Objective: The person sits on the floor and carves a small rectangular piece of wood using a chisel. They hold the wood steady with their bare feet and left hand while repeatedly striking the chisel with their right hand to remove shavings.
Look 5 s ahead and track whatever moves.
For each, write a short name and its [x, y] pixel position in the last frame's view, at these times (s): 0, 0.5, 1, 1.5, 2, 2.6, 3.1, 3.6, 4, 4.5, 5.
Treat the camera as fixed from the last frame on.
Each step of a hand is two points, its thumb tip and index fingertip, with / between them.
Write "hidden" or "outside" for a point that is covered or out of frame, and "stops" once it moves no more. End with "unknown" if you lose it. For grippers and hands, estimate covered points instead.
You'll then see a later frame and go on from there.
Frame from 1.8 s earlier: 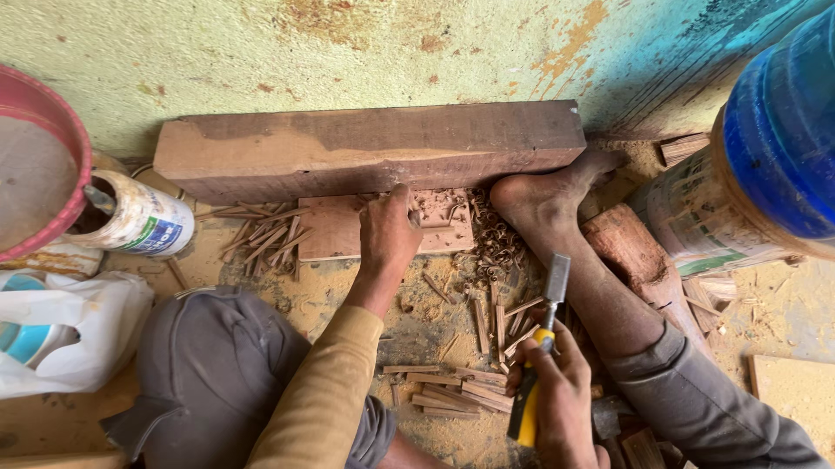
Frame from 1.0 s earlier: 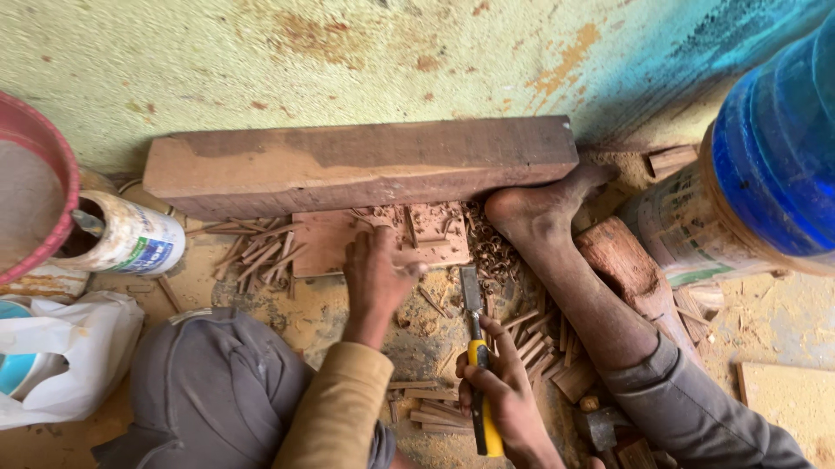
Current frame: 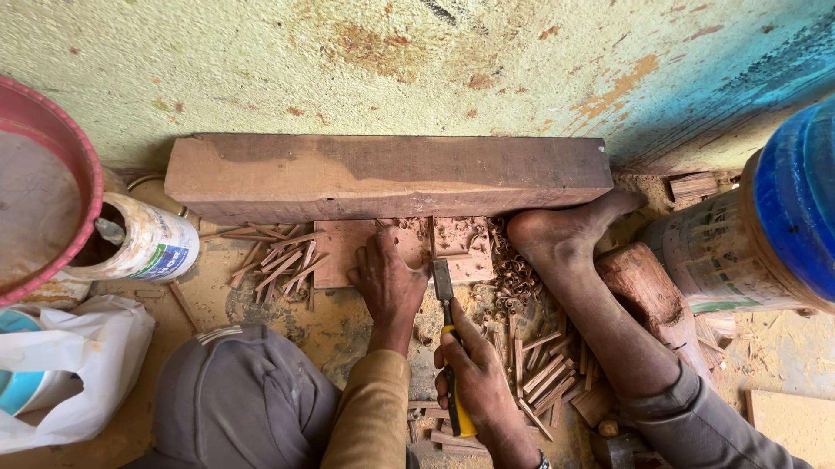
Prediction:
chisel with yellow and black handle: [450, 339] [441, 324] [449, 326] [448, 294] [490, 332] [469, 339] [449, 334] [443, 305] [440, 306] [472, 311] [525, 354]
left hand: [434, 265]/[390, 231] [419, 261]/[392, 226] [432, 252]/[395, 229] [437, 260]/[399, 235] [424, 255]/[429, 231] [438, 269]/[414, 227] [431, 268]/[399, 217] [441, 257]/[398, 221] [432, 256]/[403, 220] [435, 270]/[410, 224] [414, 225]/[416, 214]
right hand: [448, 340]/[458, 305] [436, 325]/[453, 291] [445, 321]/[452, 291] [444, 284]/[450, 259] [489, 333]/[505, 295] [467, 340]/[476, 301] [446, 330]/[455, 302] [441, 295]/[439, 264] [437, 298]/[427, 286] [476, 301]/[476, 272] [528, 351]/[534, 316]

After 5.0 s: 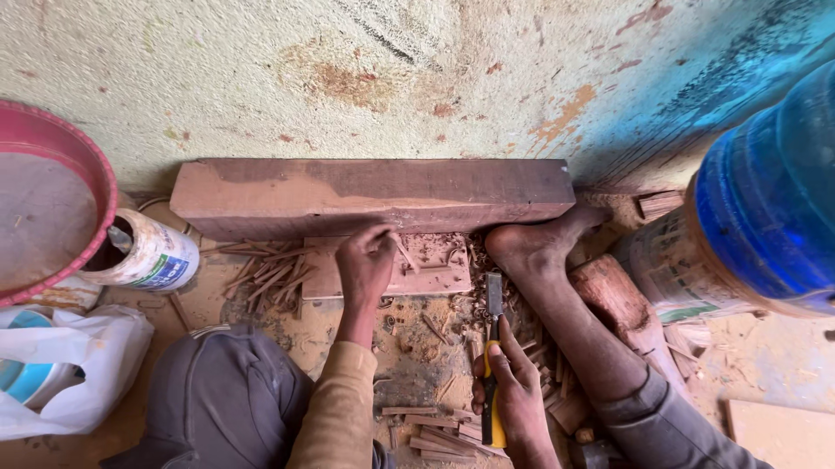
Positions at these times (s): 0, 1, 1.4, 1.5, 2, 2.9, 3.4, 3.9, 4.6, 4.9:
chisel with yellow and black handle: [493, 353] [449, 345] [431, 341] [429, 337] [419, 330] [417, 325] [424, 335] [418, 323] [498, 374] [502, 366]
thin wooden stick: [404, 253] [406, 252] [407, 245] [407, 245] [407, 245] [407, 245] [407, 245] [407, 245] [388, 244] [399, 238]
left hand: [392, 236]/[394, 226] [414, 285]/[385, 242] [406, 277]/[384, 240] [406, 277]/[382, 238] [392, 280]/[365, 229] [394, 280]/[363, 229] [408, 274]/[362, 227] [399, 274]/[359, 223] [384, 243]/[386, 234] [374, 236]/[368, 220]
right hand: [494, 349]/[503, 318] [444, 347]/[457, 310] [428, 343]/[436, 308] [425, 339]/[433, 305] [419, 327]/[424, 300] [416, 320]/[422, 292] [427, 333]/[428, 306] [418, 316]/[421, 289] [500, 365]/[506, 331] [505, 359]/[512, 329]

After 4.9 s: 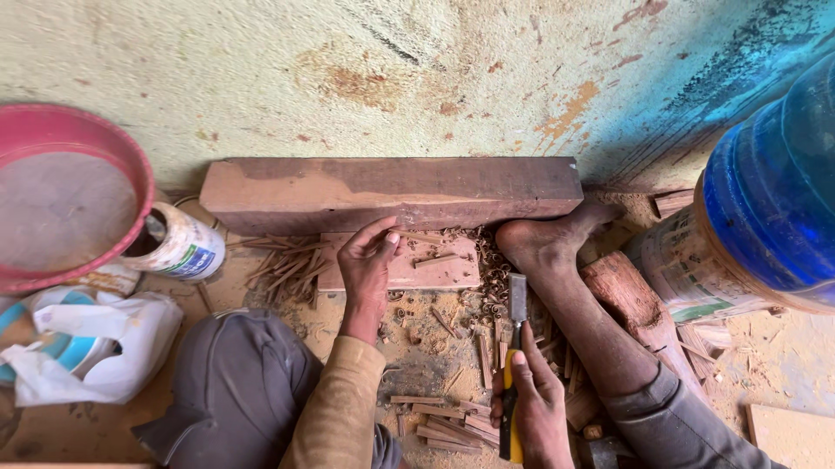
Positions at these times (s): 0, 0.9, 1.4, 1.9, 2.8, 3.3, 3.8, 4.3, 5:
chisel with yellow and black handle: [514, 361] [517, 356] [509, 354] [515, 349] [502, 345] [492, 348] [449, 310] [439, 292] [439, 289]
thin wooden stick: [419, 237] [401, 271] [415, 278] [483, 323] [436, 268] [426, 247] stops
left hand: [395, 234]/[390, 219] [389, 253]/[389, 231] [405, 257]/[409, 238] [486, 304]/[493, 291] [429, 287]/[433, 291] [418, 252]/[416, 240] [432, 268]/[405, 233] [438, 264]/[393, 225] [409, 253]/[396, 224]
right hand: [516, 353]/[525, 326] [518, 347]/[527, 320] [500, 354]/[520, 326] [486, 354]/[503, 330] [471, 349]/[492, 328] [472, 352]/[497, 324] [447, 309]/[456, 280] [434, 287]/[441, 263] [434, 283]/[434, 263]

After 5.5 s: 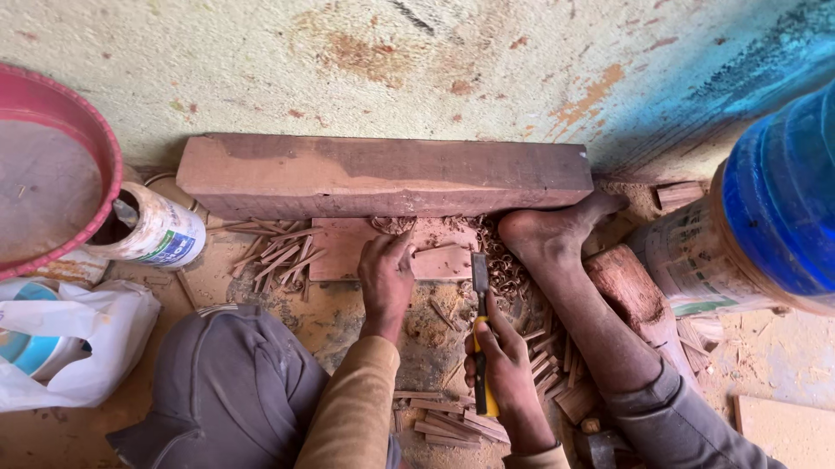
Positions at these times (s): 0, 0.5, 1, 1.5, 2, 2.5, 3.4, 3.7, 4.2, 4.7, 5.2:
chisel with yellow and black handle: [481, 327] [470, 325] [449, 323] [437, 306] [439, 282] [476, 328] [441, 317] [443, 314] [435, 290] [509, 359] [528, 336]
thin wooden stick: [414, 232] [425, 233] [429, 232] [429, 232] [428, 233] [426, 234] [426, 232] [426, 232] [409, 230] [390, 227] [493, 323]
left hand: [405, 257]/[409, 233] [419, 270]/[429, 246] [429, 261]/[401, 213] [428, 253]/[395, 209] [401, 246]/[396, 205] [423, 257]/[419, 241] [424, 265]/[391, 222] [432, 258]/[393, 220] [428, 257]/[399, 228] [393, 225]/[389, 210] [467, 314]/[471, 296]
right hand: [480, 324]/[490, 293] [465, 327]/[476, 294] [445, 318]/[450, 290] [433, 300]/[442, 272] [433, 273]/[424, 268] [478, 323]/[485, 296] [436, 313]/[445, 284] [441, 306]/[448, 280] [431, 276]/[426, 259] [497, 366]/[518, 314] [517, 346]/[500, 334]

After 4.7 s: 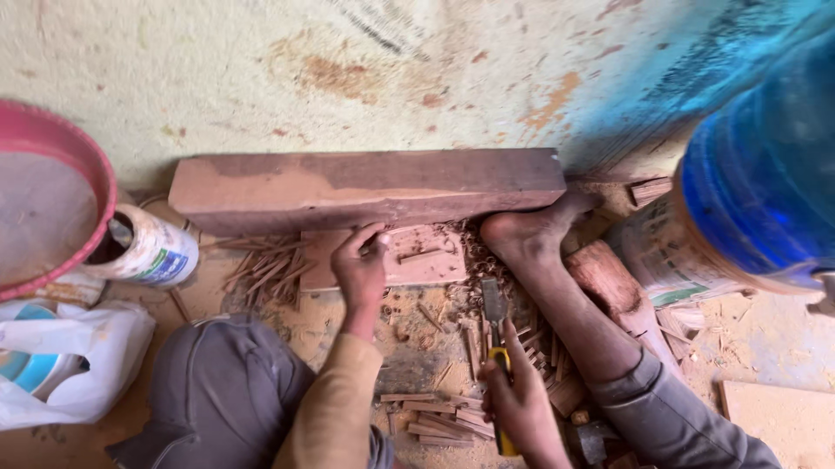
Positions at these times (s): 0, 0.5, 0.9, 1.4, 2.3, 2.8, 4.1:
chisel with yellow and black handle: [500, 360] [515, 335] [526, 337] [528, 336] [531, 338] [517, 341] [509, 344]
thin wooden stick: [385, 238] [481, 323] [484, 328] [481, 321] [467, 309] [480, 321] hidden
left hand: [388, 236]/[384, 223] [455, 314]/[458, 297] [462, 316]/[466, 301] [468, 318]/[464, 289] [466, 311]/[460, 264] [482, 324]/[480, 279] [316, 268]/[305, 220]
right hand: [489, 366]/[508, 317] [505, 345]/[490, 335] [508, 350]/[499, 342] [502, 350]/[496, 341] [507, 352]/[503, 334] [491, 362]/[487, 347] [489, 359]/[480, 347]

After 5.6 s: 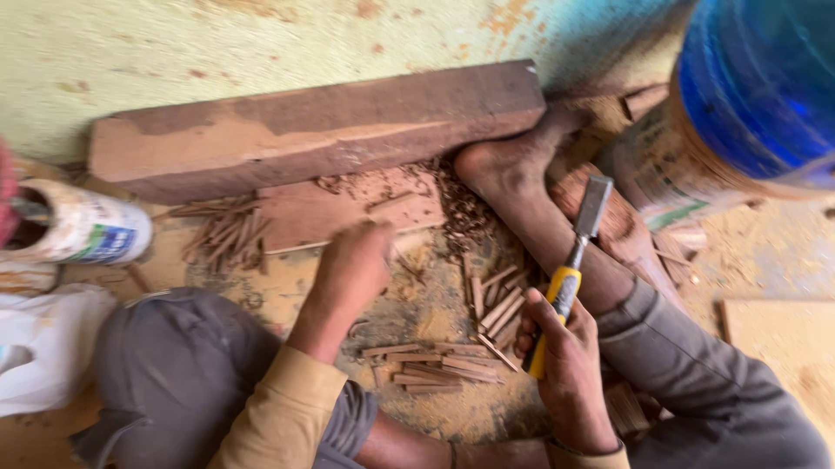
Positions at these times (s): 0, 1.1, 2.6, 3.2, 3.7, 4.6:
chisel with yellow and black handle: [566, 276] [462, 289] [423, 300] [384, 303] [418, 294] [427, 261]
small rectangular wooden strip: [407, 241] [378, 193] [382, 186] [334, 196] [376, 194] [373, 195]
left hand: [382, 251]/[388, 243] [388, 222]/[357, 189] [381, 196]/[384, 192] [341, 191]/[338, 185] [380, 222]/[366, 211] [356, 217]/[360, 209]
right hand: [533, 295]/[535, 306] [449, 318]/[456, 303] [413, 323]/[413, 279] [421, 389]/[411, 300] [442, 333]/[435, 306] [438, 316]/[449, 261]

